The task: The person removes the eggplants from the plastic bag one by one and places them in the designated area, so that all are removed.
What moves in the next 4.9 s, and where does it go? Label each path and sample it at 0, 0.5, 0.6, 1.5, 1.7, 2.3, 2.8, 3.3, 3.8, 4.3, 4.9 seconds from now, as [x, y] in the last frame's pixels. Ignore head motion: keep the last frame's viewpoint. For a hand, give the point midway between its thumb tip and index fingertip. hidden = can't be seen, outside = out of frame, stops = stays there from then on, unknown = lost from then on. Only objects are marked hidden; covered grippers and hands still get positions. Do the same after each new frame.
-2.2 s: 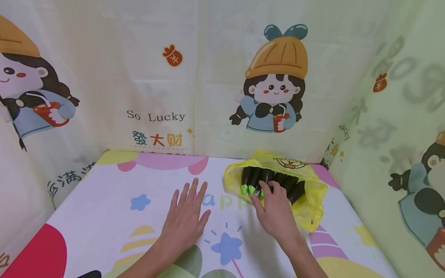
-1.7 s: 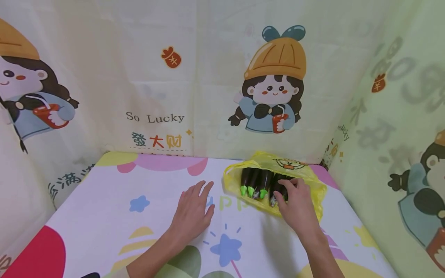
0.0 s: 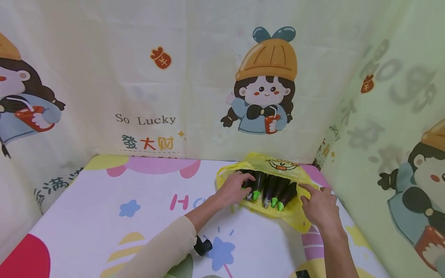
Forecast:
dark purple eggplant with green stem: [259, 185] [259, 185] [259, 185] [260, 182] [261, 182] [260, 183] [258, 187] [256, 192] [252, 197] [248, 202] [237, 200]
left hand: [253, 187] [261, 182] [261, 181] [266, 176] [267, 176] [267, 177] [267, 183] [264, 190] [260, 195] [255, 198] [244, 195]

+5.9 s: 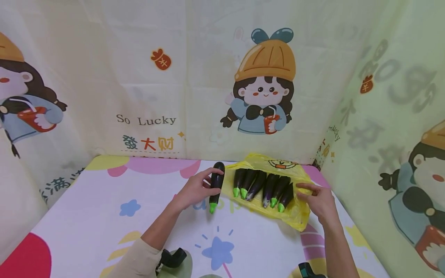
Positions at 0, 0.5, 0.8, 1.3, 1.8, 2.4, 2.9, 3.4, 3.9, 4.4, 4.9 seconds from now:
dark purple eggplant with green stem: [216, 186] [208, 182] [205, 183] [203, 186] stops
left hand: [221, 184] [212, 180] [208, 181] [206, 183] [204, 184] [202, 183] [201, 181] [201, 177] [210, 179] [222, 181] [236, 184]

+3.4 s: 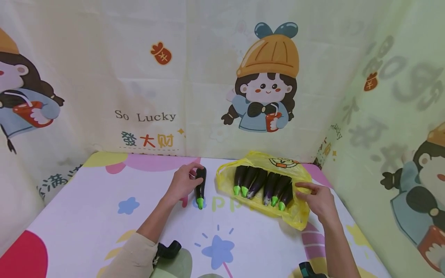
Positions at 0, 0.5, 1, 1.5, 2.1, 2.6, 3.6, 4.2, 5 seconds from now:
left hand: [201, 175] [211, 178] [223, 180] [237, 182] [241, 177] [243, 174] [245, 176] stops

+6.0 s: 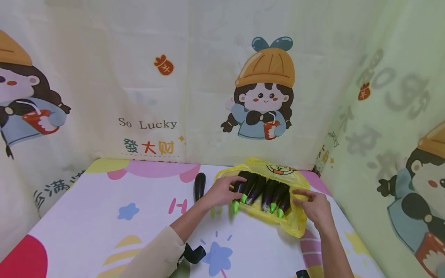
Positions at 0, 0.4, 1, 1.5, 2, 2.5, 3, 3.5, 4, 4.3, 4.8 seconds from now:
dark purple eggplant with green stem: [238, 191] [234, 193] [221, 193] [213, 192] [202, 187] [196, 186] [190, 186] [188, 189] stops
left hand: [245, 190] [240, 193] [225, 193] [218, 192] [206, 187] [198, 185] [192, 184] [190, 187] stops

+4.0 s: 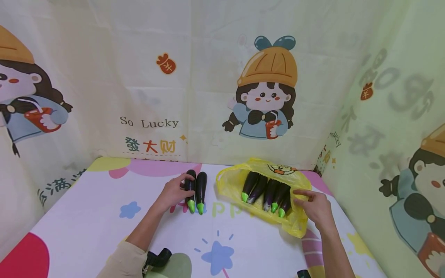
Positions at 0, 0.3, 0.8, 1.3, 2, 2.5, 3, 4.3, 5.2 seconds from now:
left hand: [192, 188] [192, 189] [192, 188] [192, 187] [192, 182] [203, 186] [219, 188] [243, 188] [250, 184]

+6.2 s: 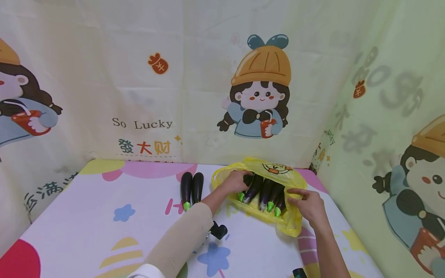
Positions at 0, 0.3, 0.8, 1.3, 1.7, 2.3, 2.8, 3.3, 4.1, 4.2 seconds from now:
dark purple eggplant with green stem: [246, 184] [247, 184] [246, 184] [245, 183] [245, 184] [246, 186] [243, 189] [239, 195] [224, 196] [221, 197]
left hand: [251, 183] [250, 183] [248, 184] [246, 182] [247, 182] [248, 185] [247, 191] [244, 197] [228, 199] [226, 200]

